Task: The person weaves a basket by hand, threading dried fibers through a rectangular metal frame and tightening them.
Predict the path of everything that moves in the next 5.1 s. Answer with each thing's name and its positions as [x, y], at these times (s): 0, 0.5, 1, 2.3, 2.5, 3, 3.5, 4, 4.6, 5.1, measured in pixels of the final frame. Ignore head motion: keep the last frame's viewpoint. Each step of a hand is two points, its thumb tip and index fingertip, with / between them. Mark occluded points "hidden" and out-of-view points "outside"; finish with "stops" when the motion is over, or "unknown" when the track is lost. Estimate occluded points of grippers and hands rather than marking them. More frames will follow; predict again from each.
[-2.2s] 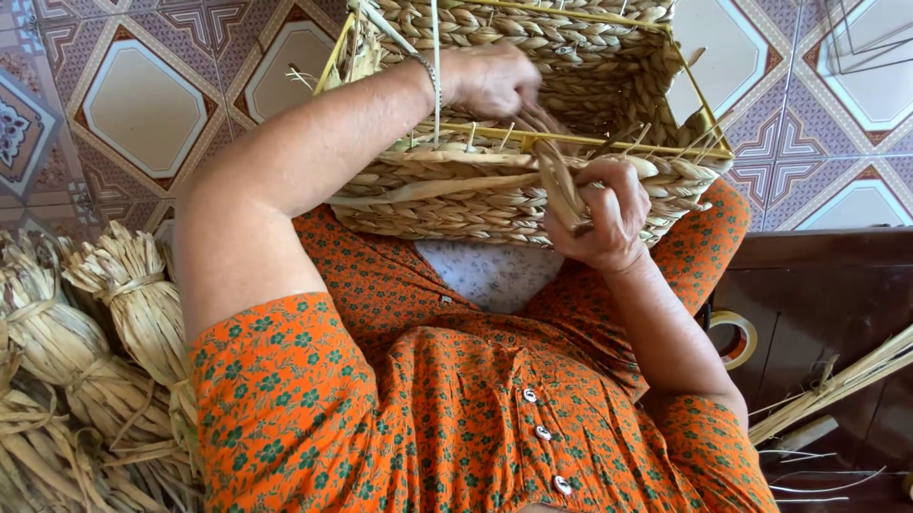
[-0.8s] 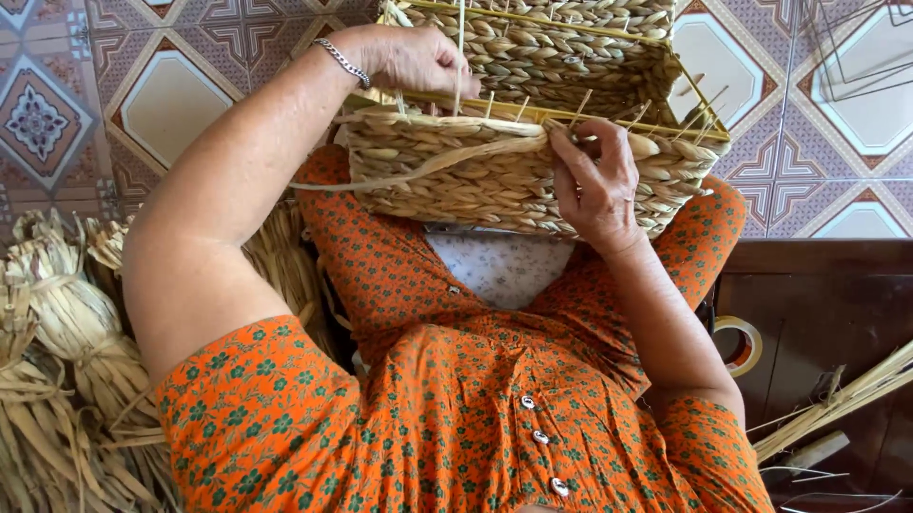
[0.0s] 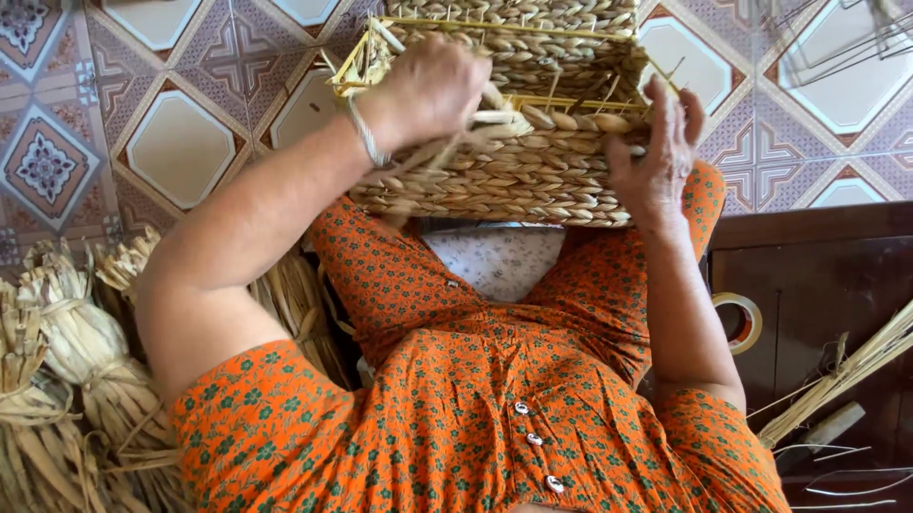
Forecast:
dried fiber weaving strands: [456, 131] [487, 123] [463, 163] [391, 134] [423, 130] [425, 134] [456, 128] [442, 124] [474, 80] [407, 118]
left hand: [470, 79]/[460, 87] [504, 118]/[508, 120] [462, 174]/[450, 184] [484, 142]/[484, 130] [507, 149]/[509, 127] [507, 150]/[514, 139] [432, 136]/[434, 124] [456, 151]/[455, 137] [478, 105]/[488, 82] [478, 143]/[488, 129]
right hand: [618, 138]/[660, 81] [623, 128]/[653, 76] [618, 122]/[625, 84] [518, 121]/[519, 109] [531, 114]/[531, 106] [520, 105]/[522, 105] [513, 96]/[515, 86] [503, 107]/[489, 99] [510, 106]/[512, 97] [489, 100]/[488, 105]

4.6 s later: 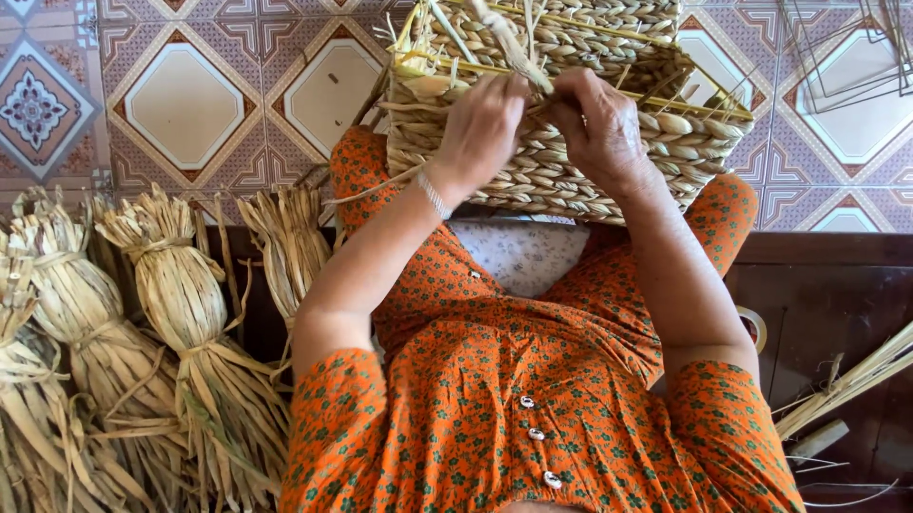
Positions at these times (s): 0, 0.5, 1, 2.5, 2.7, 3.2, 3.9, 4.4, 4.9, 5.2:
dried fiber weaving strands: [521, 68] [448, 97] [488, 120] [465, 123] [465, 106] [482, 110] [427, 107] [492, 81] [421, 84] [461, 108]
left hand: [518, 95]/[532, 72] [516, 132]/[530, 119] [463, 109]/[470, 92] [517, 155]/[521, 140] [477, 116]/[482, 88] [460, 119]/[458, 102] [484, 124]/[489, 107] [505, 93]/[502, 88] [471, 105]/[475, 77] [438, 96]/[432, 91]
right hand: [555, 98]/[560, 89] [534, 90]/[532, 95] [544, 74]/[558, 60] [522, 80]/[519, 82] [525, 94]/[515, 89] [525, 68]/[540, 64] [510, 88]/[510, 85] [523, 83]/[514, 73] [496, 94]/[497, 92] [498, 83]/[505, 88]

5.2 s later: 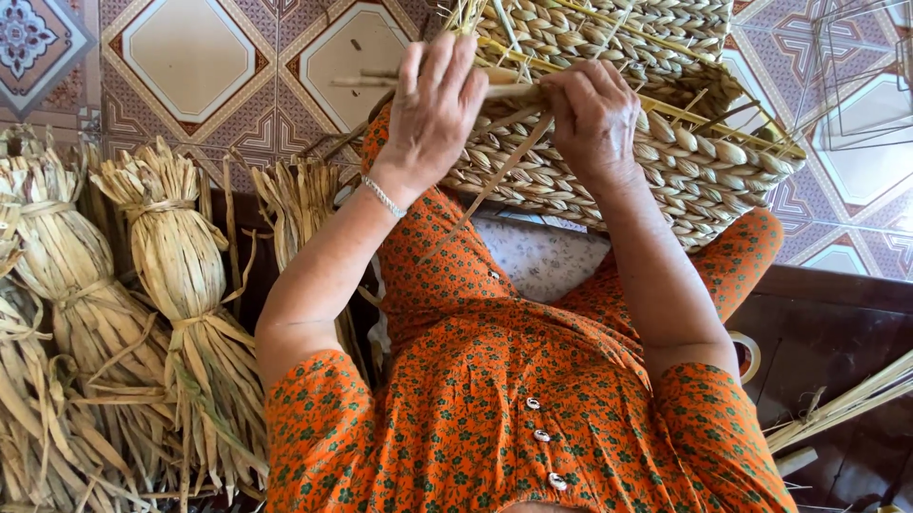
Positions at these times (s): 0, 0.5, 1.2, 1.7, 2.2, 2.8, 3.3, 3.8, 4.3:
dried fiber weaving strands: [502, 100] [504, 99] [457, 75] [491, 83] [496, 113] [490, 96] [481, 97] [504, 42] [450, 60]
left hand: [480, 83]/[474, 76] [491, 92]/[485, 89] [521, 118]/[523, 105] [526, 103]/[532, 89] [489, 85]/[512, 58] [480, 81]/[468, 71] [483, 111]/[480, 90] [507, 57]/[505, 62] [496, 105]/[506, 96]
right hand: [546, 79]/[552, 86] [544, 67]/[547, 70] [541, 84]/[543, 81] [554, 86]/[553, 78] [547, 91]/[539, 89] [545, 59]/[550, 44] [522, 98]/[514, 80] [534, 81]/[535, 70] [513, 67]/[511, 71]

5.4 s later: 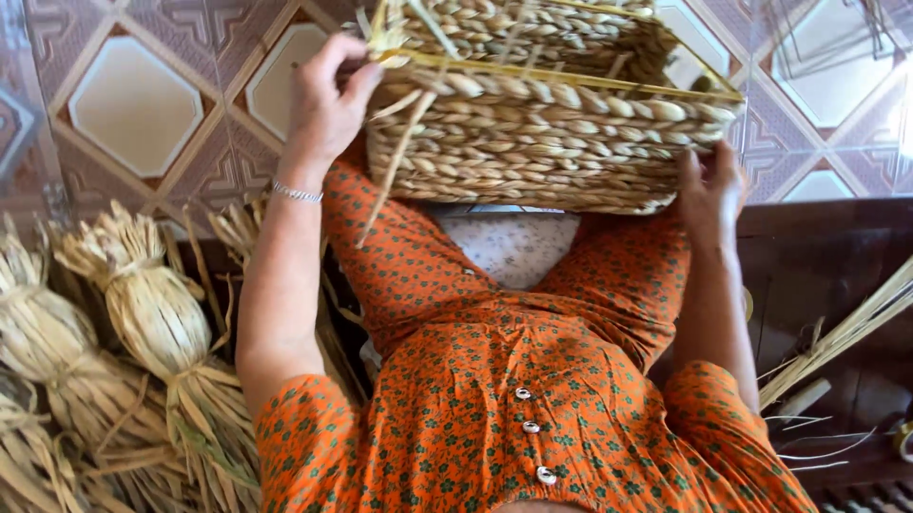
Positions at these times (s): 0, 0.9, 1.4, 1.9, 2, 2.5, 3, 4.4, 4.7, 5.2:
woven rectangular basket: [549, 100] [546, 75] [515, 83] [511, 80] [516, 78] [521, 79] [536, 77] [527, 69] [526, 66] [524, 74]
dried fiber weaving strands: [407, 121] [407, 121] [355, 130] [364, 111] [374, 106] [375, 108] [381, 132] [391, 128] [374, 126] [391, 130]
left hand: [377, 64]/[367, 57] [390, 132]/[381, 121] [403, 135]/[393, 114] [406, 132]/[400, 111] [409, 134]/[409, 112] [413, 137]/[414, 109] [418, 114]/[424, 113] [386, 105]/[394, 104] [379, 113]/[381, 112] [383, 120]/[376, 118]
right hand: [693, 150]/[712, 133] [547, 134]/[539, 124] [424, 125]/[424, 114] [423, 114]/[416, 101] [424, 113]/[417, 99] [424, 120]/[415, 103] [437, 131]/[431, 116] [434, 130]/[435, 84] [435, 115]/[436, 100] [436, 106]/[434, 75]

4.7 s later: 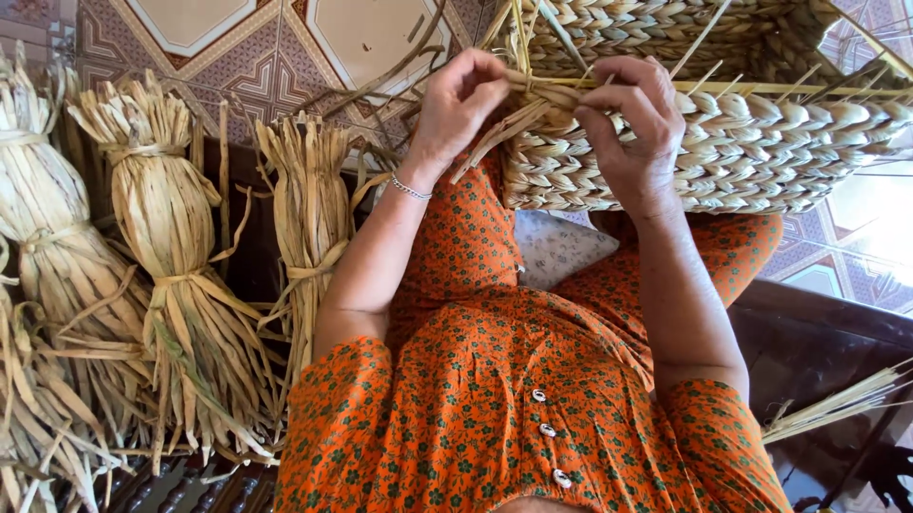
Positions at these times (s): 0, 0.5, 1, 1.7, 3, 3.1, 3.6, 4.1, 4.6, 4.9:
woven rectangular basket: [692, 100] [688, 108] [627, 118] [618, 116] [682, 102] [684, 99] [685, 94] [684, 91] [690, 87] [688, 107]
dried fiber weaving strands: [535, 103] [533, 107] [528, 122] [524, 112] [535, 120] [537, 122] [546, 108] [534, 94] [532, 70] [686, 26]
long dried fiber strand: hidden hidden hidden [317, 140] [357, 94] [362, 88] [374, 110] [371, 117] [383, 117] [532, 89]
left hand: [506, 82]/[507, 81] [500, 89]/[493, 84] [492, 98]/[491, 82] [319, 162]/[318, 161] unknown
right hand: [573, 111]/[588, 97] [590, 105]/[610, 73] [550, 95]/[547, 80] [558, 84]/[552, 75] [580, 99]/[573, 66] [581, 98]/[570, 66] [562, 80]/[565, 68] [560, 79]/[558, 61] [553, 77]/[572, 67] [733, 54]/[780, 68]

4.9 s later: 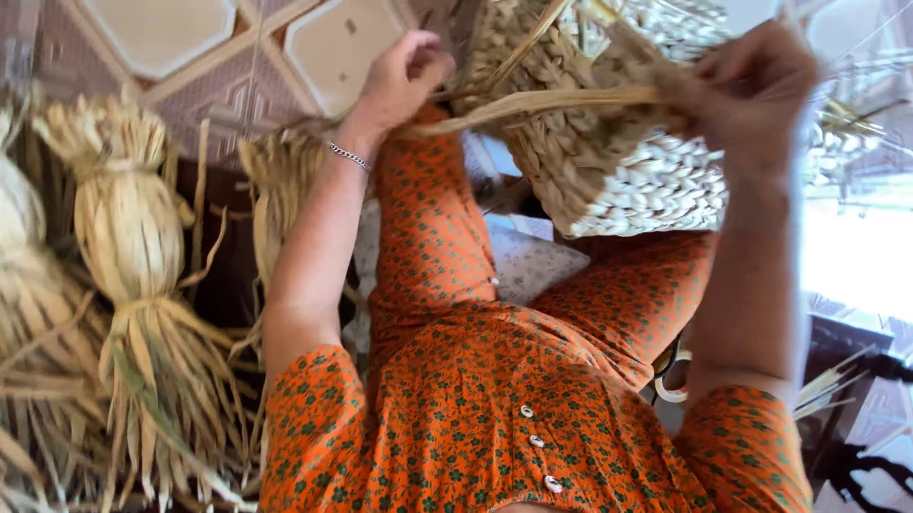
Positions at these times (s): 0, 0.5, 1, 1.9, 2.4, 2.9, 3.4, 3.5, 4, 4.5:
woven rectangular basket: [642, 121] [640, 144] [614, 162] [629, 155] [632, 149] [623, 148] [617, 148] [617, 149] [582, 167] [574, 147]
dried fiber weaving strands: [635, 50] [796, 125] [705, 186] [719, 181] [702, 179] [715, 179] [698, 179] [707, 175] hidden hidden
long dried fiber strand: [499, 108] [621, 242] [589, 288] [596, 287] [596, 286] [596, 277] [589, 274] [589, 271] [584, 261] [570, 259]
left hand: [448, 65]/[437, 36] [506, 166]/[491, 62] [510, 229]/[468, 137] [694, 201]/[715, 186] [686, 179]/[703, 164] [691, 181]/[743, 154] [717, 145]/[715, 145] [707, 176]/[710, 164] [660, 194]/[680, 167] unknown
right hand: [676, 74]/[718, 86] [841, 166]/[861, 150] [745, 192]/[754, 187] [744, 186]/[757, 185] [721, 196]/[726, 183] [728, 184]/[736, 180] [711, 184]/[717, 184] [711, 181]/[718, 181] [723, 182]/[733, 171] [704, 213]/[710, 199]

